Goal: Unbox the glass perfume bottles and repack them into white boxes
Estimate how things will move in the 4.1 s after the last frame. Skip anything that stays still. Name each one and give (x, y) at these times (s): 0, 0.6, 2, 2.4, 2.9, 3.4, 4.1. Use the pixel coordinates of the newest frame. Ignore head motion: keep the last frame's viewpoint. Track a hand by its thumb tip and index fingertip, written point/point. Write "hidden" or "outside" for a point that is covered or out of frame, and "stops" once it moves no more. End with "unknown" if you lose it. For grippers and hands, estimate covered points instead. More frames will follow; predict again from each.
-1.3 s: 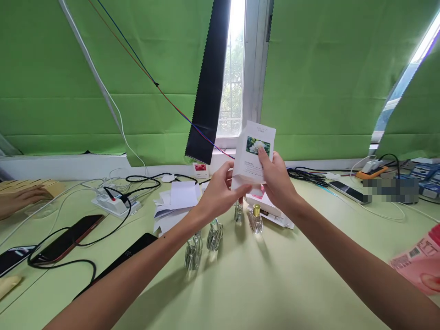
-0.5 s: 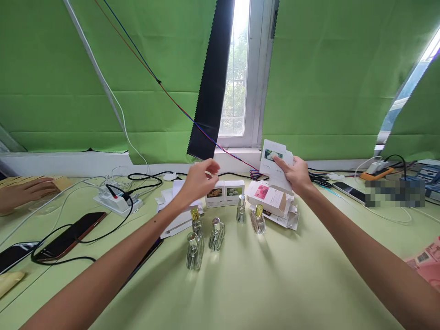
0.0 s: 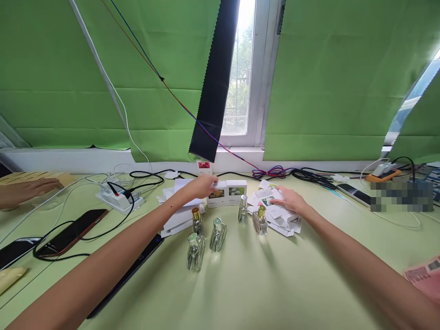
white box with white gardenia picture: (270, 201) (280, 197) stops
white box with yellow flower picture: (217, 195) (220, 203) (245, 279) (253, 293) (253, 293) (254, 294) (257, 292)
left hand: (217, 191)/(215, 191) (220, 198)/(218, 195) (241, 261)/(235, 257) (233, 287)/(229, 293) (243, 305)/(235, 295) (246, 314)/(237, 305) (249, 316)/(243, 298)
right hand: (269, 201)/(275, 192) (260, 186)/(257, 184) (252, 277)/(248, 250) (269, 324)/(258, 264) (274, 281)/(269, 268) (277, 287)/(270, 268) (285, 288)/(272, 266)

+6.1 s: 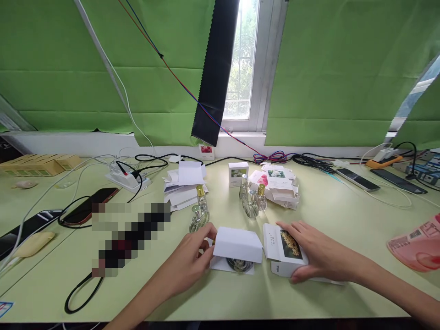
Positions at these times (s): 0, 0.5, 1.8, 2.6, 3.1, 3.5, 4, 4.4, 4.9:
white box with yellow flower picture: (285, 248) (283, 242) (291, 256) (289, 245) (292, 178) (275, 182) (277, 175) stops
white box with green jasmine picture: (238, 174) (238, 174) (238, 174) (238, 174) (238, 174) (238, 174) (235, 172) (221, 176) (217, 185)
white cardboard insert: (236, 248) (242, 237) (269, 219) (197, 150) (189, 177) (187, 176) (185, 172) stops
glass perfume bottle with gold cap: (239, 264) (239, 242) hidden (219, 202) (219, 202) (219, 202) (219, 202) (219, 202) (226, 204)
left hand: (219, 246)/(219, 249) (235, 224)/(233, 227) (216, 166)/(230, 180) (195, 154)/(190, 158) (182, 181)/(178, 174) (181, 181)/(183, 180) (239, 169)/(236, 169) (224, 172)/(219, 171) (221, 177)/(220, 175)
right hand: (293, 281)/(275, 225) (280, 271)/(272, 217) (302, 218)/(305, 202) (295, 263)/(275, 216) (280, 186)/(285, 158) (263, 187)/(271, 173) (266, 172)/(271, 168) (211, 207)/(214, 191) (231, 198)/(229, 201)

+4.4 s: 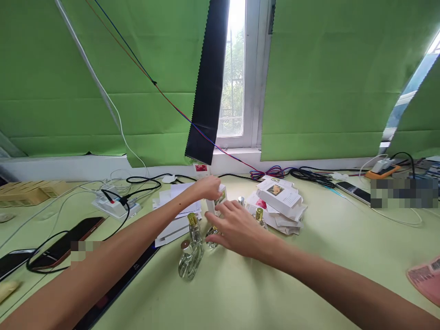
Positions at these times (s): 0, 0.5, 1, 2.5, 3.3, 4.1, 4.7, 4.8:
white box with green jasmine picture: (217, 199) (213, 211) (213, 226) (263, 309) (265, 305) (258, 312) (260, 311) (260, 308)
glass perfume bottle with gold cap: (212, 238) (223, 233) (229, 233) (234, 228) stops
left hand: (221, 194)/(216, 192) (218, 201)/(217, 198) (216, 214)/(214, 214) (236, 280)/(229, 286) (243, 320)/(250, 295) (239, 328)/(252, 312) (246, 324)/(241, 314) (253, 329)/(251, 317)
right hand: (206, 241)/(210, 220) (229, 225)/(227, 229) (234, 224)/(232, 230) (284, 285)/(276, 268) (300, 293)/(286, 275) outside/(251, 284) outside/(254, 281) outside/(254, 281)

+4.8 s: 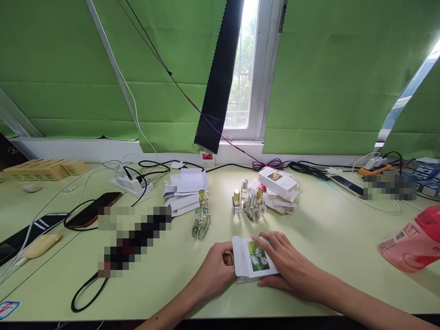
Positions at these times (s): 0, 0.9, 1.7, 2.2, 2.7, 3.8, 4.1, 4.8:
white box with green jasmine picture: (255, 258) (276, 249) (269, 232) (303, 166) (272, 181) (271, 184) (267, 184) (258, 183)
white cardboard insert: hidden hidden hidden (193, 139) hidden (186, 185) (190, 184) (207, 181)
round glass perfume bottle with silvery green cap: hidden (238, 243) (216, 214) stops
pile of white cardboard inserts: (184, 193) (184, 193) (184, 193) (184, 193) (184, 193) (183, 199) (185, 199) (196, 195)
pile of empty white perfume boxes: (277, 194) (277, 194) (277, 194) (277, 194) (277, 194) (273, 199) (272, 199) (267, 196)
left hand: (249, 273)/(247, 266) (228, 237)/(221, 242) (251, 236)/(248, 238) (180, 143)/(179, 153) unknown
right hand: (261, 284)/(251, 242) (280, 271)/(270, 231) (270, 255)/(268, 213) (287, 185)/(306, 149) (268, 189)/(272, 177) (265, 195)/(270, 176) (264, 195)/(265, 177) (257, 195)/(252, 176)

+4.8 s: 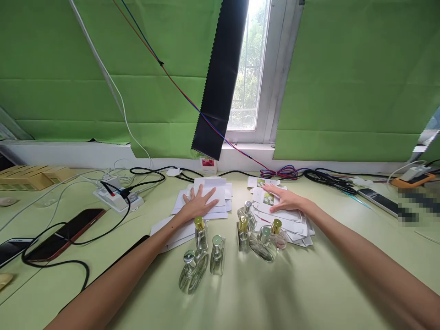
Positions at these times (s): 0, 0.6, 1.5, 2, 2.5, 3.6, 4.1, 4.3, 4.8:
white cardboard insert: (208, 193) (219, 194) stops
glass perfume bottle with pale green cap: (193, 272) (193, 272) (193, 272) (193, 272) (193, 272) (201, 272) (219, 259) (219, 256) (217, 253)
glass perfume bottle with gold cap: (201, 236) (201, 236) (201, 236) (201, 236) (201, 236) (202, 238) (202, 240) (202, 240) (205, 245)
glass perfume bottle with pale green cap: (262, 245) (262, 245) (262, 245) (262, 245) (262, 245) (264, 249) (256, 249) (255, 246) (250, 238)
pinkish perfume bottle with gold cap: (276, 235) (276, 235) (276, 235) (276, 235) (276, 235) (282, 239) (285, 250) (285, 250) (288, 265)
round glass perfume bottle with silvery green cap: (217, 255) (217, 255) (217, 255) (217, 255) (217, 255) (221, 258) (233, 255) stops
pile of empty white perfume boxes: (283, 219) (280, 217) (279, 215) (278, 214) (295, 244) stops
left hand: (219, 199)/(215, 189) (207, 198)/(207, 187) (189, 195)/(190, 192) (173, 191)/(182, 191) (200, 275)/(186, 224) (220, 269)/(208, 255) (229, 266)/(211, 233) (230, 264)/(198, 216) (232, 263)/(202, 214)
right hand: (269, 212)/(262, 187) (263, 198)/(260, 179) (299, 175)/(280, 177) (300, 173)/(284, 177) (269, 222)/(271, 201) (263, 253)/(258, 226) (260, 254)/(252, 232) (256, 250)/(250, 226) (250, 238)/(246, 207)

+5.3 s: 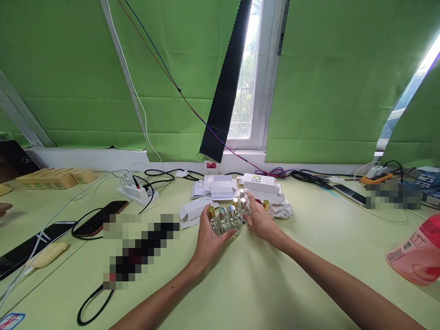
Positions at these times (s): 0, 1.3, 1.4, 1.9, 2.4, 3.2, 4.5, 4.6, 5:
glass perfume bottle with pale green cap: (245, 214) hidden hidden (251, 227) (253, 225) (247, 229) stops
round glass perfume bottle with silvery green cap: (234, 219) (235, 220) (236, 220) (234, 218) (231, 221) (230, 227) stops
left hand: (233, 227)/(211, 204) (228, 232)/(223, 213) (228, 232)/(223, 215) (231, 230)/(223, 216) (231, 227)/(225, 217) (231, 217)/(225, 218) (230, 217)/(224, 207) (230, 218)/(228, 210) (232, 217)/(230, 217)
right hand: (245, 215)/(244, 192) (238, 230)/(241, 230) (240, 232)/(245, 232) (260, 235)/(261, 232) (267, 231)/(266, 228) (219, 205)/(223, 205) (223, 208)/(229, 210) (225, 213)/(230, 214) (234, 213)/(232, 219)

